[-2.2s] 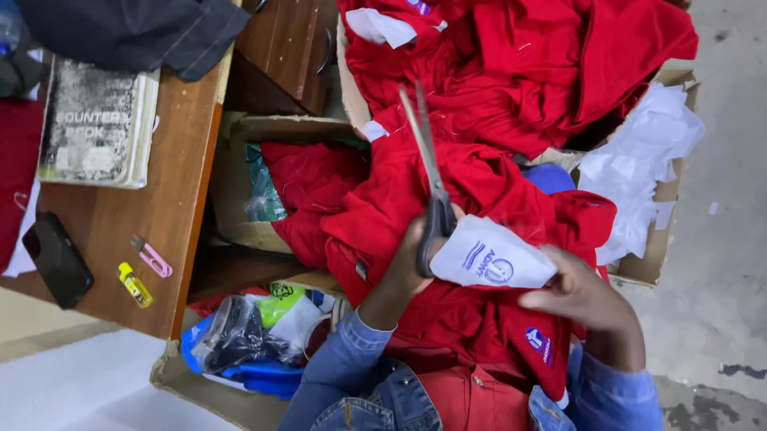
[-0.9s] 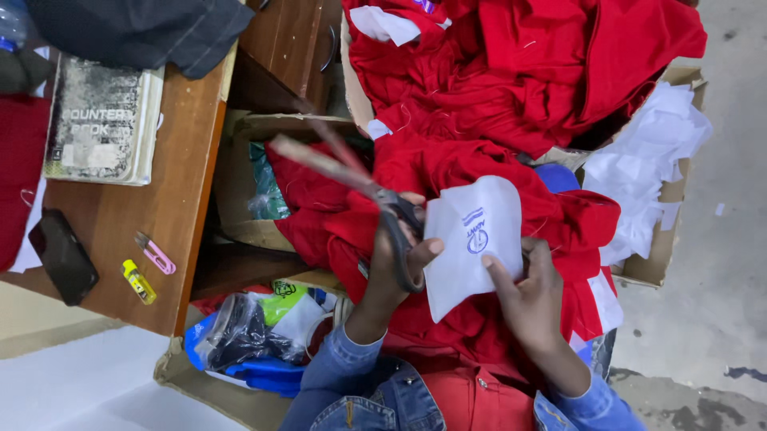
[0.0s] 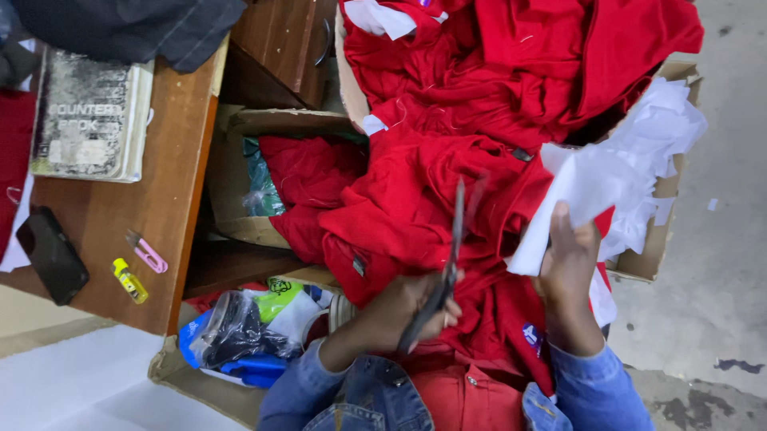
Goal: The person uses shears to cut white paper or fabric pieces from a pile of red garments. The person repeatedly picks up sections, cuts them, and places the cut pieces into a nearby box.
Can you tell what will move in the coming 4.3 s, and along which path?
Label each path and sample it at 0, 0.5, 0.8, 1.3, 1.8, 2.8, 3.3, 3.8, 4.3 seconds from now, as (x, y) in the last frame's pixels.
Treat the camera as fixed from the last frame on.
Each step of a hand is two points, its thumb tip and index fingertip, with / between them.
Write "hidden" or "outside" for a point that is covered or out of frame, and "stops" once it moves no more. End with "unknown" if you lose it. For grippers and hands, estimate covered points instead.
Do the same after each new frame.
large black-handled shears: (451, 271) (439, 327) (451, 302) (463, 288) (471, 283) (474, 269) (436, 272) (416, 285) (412, 303)
red polo shirt: (449, 192) (451, 190) (454, 192) (447, 197) (447, 199) (446, 198) (440, 196) (437, 192) (434, 188)
white embroidery backing piece: (566, 198) (562, 186) (554, 204) (549, 223) (549, 240) (519, 258) (520, 255) (540, 241) (487, 247)
left hand: (446, 315)/(457, 285) (412, 362)/(416, 348) (441, 348)/(443, 325) (452, 333)/(450, 305) (469, 319)/(455, 276) (464, 316)/(458, 283) (399, 290)/(402, 259) (374, 304)/(389, 267) (392, 354)/(398, 323)
right hand: (562, 205)/(554, 237) (554, 182)/(541, 179) (547, 199)/(539, 216) (537, 229)/(526, 252) (532, 250)/(541, 228) (513, 259)/(501, 250) (554, 249)/(516, 227) (524, 242)/(524, 232) (476, 252)/(475, 250)

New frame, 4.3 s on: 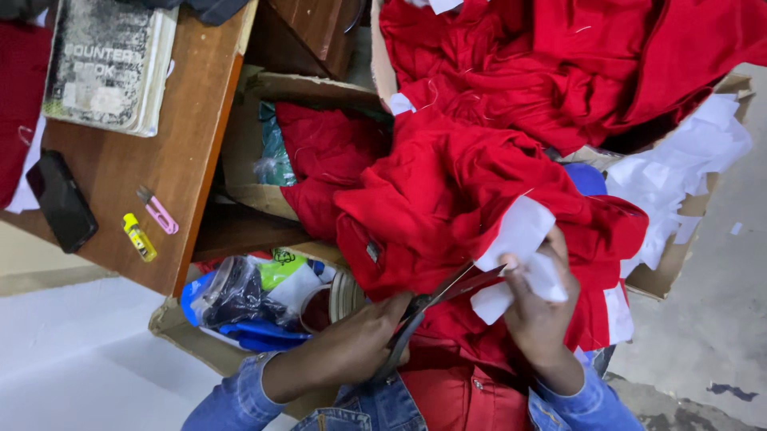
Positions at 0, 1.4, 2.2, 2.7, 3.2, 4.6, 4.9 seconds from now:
large black-handled shears: (429, 300) (430, 291) (428, 300) (445, 269) (446, 298) (436, 287) (422, 295)
red polo shirt: (470, 186) (470, 192) (506, 183) (494, 177) (488, 186) stops
white embroidery backing piece: (519, 255) (509, 307) (738, 290) (583, 244) (553, 247) (533, 312) (544, 310)
left hand: (403, 349)/(412, 319) (385, 311)/(405, 284) (394, 329)/(412, 302) (431, 320)/(425, 309) (420, 342)/(422, 321) (383, 288)/(402, 258) (367, 318)/(393, 280)
right hand: (506, 258)/(505, 257) (530, 280)/(525, 267) (559, 277)/(562, 259) (570, 245)/(569, 253) (547, 252)/(542, 252) (523, 293)/(516, 280) (522, 290)/(528, 280)

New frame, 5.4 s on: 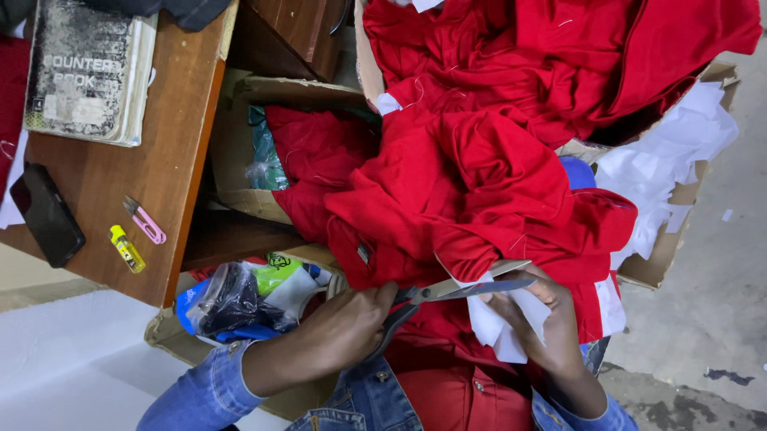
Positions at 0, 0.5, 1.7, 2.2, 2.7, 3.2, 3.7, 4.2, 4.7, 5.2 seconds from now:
large black-handled shears: (424, 293) (503, 186) (302, 161) (368, 153) (408, 209) (453, 198) (447, 217) (450, 227) (425, 202) (419, 176)
red polo shirt: (465, 186) (460, 162) (320, 129) (314, 155) stops
red polo shirt: hidden hidden (467, 208) (467, 208) (492, 207) (460, 197) (470, 198) (444, 191) (470, 190) (445, 190)
white embroidery backing piece: (506, 317) (474, 331) (500, 303) (657, 213) hidden hidden hidden hidden hidden hidden
white embroidery backing piece: hidden hidden hidden hidden hidden (476, 241) (495, 267) (530, 224) (590, 235) (541, 257)
left hand: (373, 324)/(388, 307) (505, 246)/(479, 172) (294, 187)/(280, 169) (379, 195)/(365, 167) (425, 257)/(417, 211) (470, 249)/(463, 218) (470, 275)/(474, 237) (484, 263)/(469, 223) (478, 242)/(456, 199) (459, 214)/(446, 186)
right hand: (483, 295)/(480, 288) (447, 317)/(452, 314) (486, 291)/(486, 283) (673, 194)/(679, 197) (634, 224)/(638, 232) (483, 286)/(466, 278) (531, 278)/(505, 233) (570, 251)/(560, 238) (596, 261)/(590, 245) (545, 262)/(540, 250)

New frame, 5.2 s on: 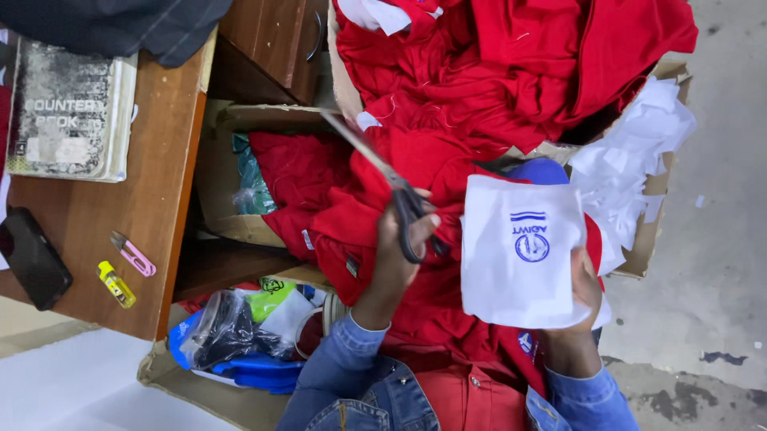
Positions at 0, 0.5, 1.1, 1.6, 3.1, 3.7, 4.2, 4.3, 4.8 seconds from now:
large black-handled shears: (398, 186) (409, 207) (400, 221) (467, 255) (441, 292) (446, 290) (455, 278) (458, 279) (407, 244)
red polo shirt: (425, 198) (418, 201) (406, 195) (418, 204) (416, 198) (413, 196) (419, 196) (420, 197) (410, 194)
white embroidery backing piece: (521, 251) (488, 254) (464, 234) (502, 251) (523, 246) (514, 260) (505, 272) (500, 276) (485, 194)
left hand: (440, 218)/(425, 193) (440, 245)/(417, 212) (432, 261)/(410, 222) (485, 319)/(484, 279) (421, 319)/(415, 316) (428, 327)/(424, 310) (428, 317)/(440, 272) (437, 317)/(442, 270) (408, 295)/(409, 259)
right hand: (525, 255)/(520, 245) (523, 257)/(508, 242) (515, 260)/(536, 248) (495, 268)/(486, 268) (514, 256)/(540, 281) (496, 273)/(547, 300) (488, 281)/(499, 285) (488, 285)/(490, 276) (524, 274)/(520, 250)

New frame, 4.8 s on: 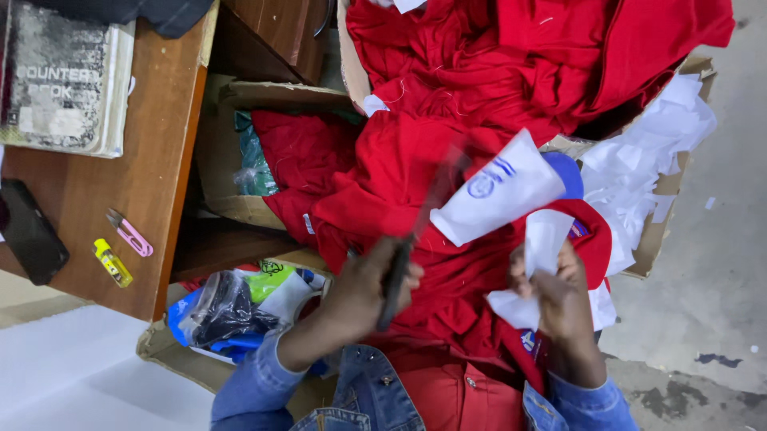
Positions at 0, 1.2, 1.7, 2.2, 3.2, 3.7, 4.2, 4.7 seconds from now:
large black-handled shears: (413, 237) (413, 167) (418, 192) (435, 181) (446, 210) (464, 273) (449, 290) (465, 273)
red polo shirt: (419, 186) (453, 177) (430, 183) (423, 185) (423, 188) (430, 187) (430, 189) (422, 191)
white embroidery backing piece: (497, 189) (567, 231) (475, 244) (477, 233) (504, 210) (534, 188) (548, 179) (528, 203)
left hand: (411, 289)/(414, 253) (442, 225)/(439, 198) (453, 254)/(430, 235) (458, 252)/(463, 222) (486, 261)/(456, 213) (459, 325)/(449, 288) (440, 331)/(439, 309) (453, 312)/(450, 283)
right hand: (532, 275)/(529, 250) (610, 238)/(637, 224) (513, 288)/(507, 261) (467, 305)/(467, 304) (506, 244)/(505, 262) (546, 223)/(537, 237) (561, 214)/(557, 240) (533, 241)/(538, 276)

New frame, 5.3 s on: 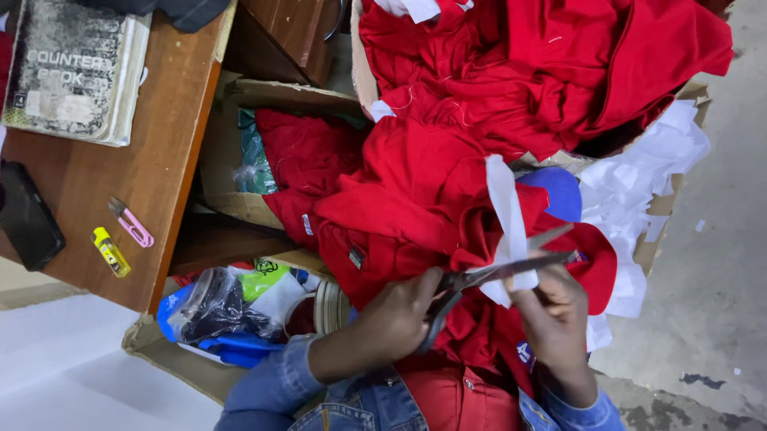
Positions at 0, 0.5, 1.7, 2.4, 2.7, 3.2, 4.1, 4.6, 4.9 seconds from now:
large black-handled shears: (464, 280) (414, 292) (437, 304) (425, 289) (425, 306) (429, 301) (524, 191) (9, 171) (325, 150)
red polo shirt: (425, 198) (430, 198) (433, 194) (434, 194) (434, 194) (434, 193) (416, 182) (242, 91) (323, 99)
white embroidery backing piece: (509, 233) (538, 253) (509, 284) (486, 293) (492, 304) (480, 301) (537, 273) (481, 273) (502, 260)
left hand: (437, 314)/(443, 288) (375, 311)/(390, 285) (406, 340)/(412, 309) (401, 302)/(400, 293) (384, 347)/(401, 313) (393, 335)/(405, 312) (503, 226)/(513, 190) (131, 178)/(57, 152) (316, 174)/(306, 159)
right hand: (514, 280)/(507, 276) (534, 264)/(529, 258) (492, 296)/(501, 288) (492, 293)/(486, 262) (488, 309)/(489, 277) (476, 310)/(472, 307) (561, 267)/(556, 232) (507, 257)/(493, 234) (534, 250)/(526, 236)

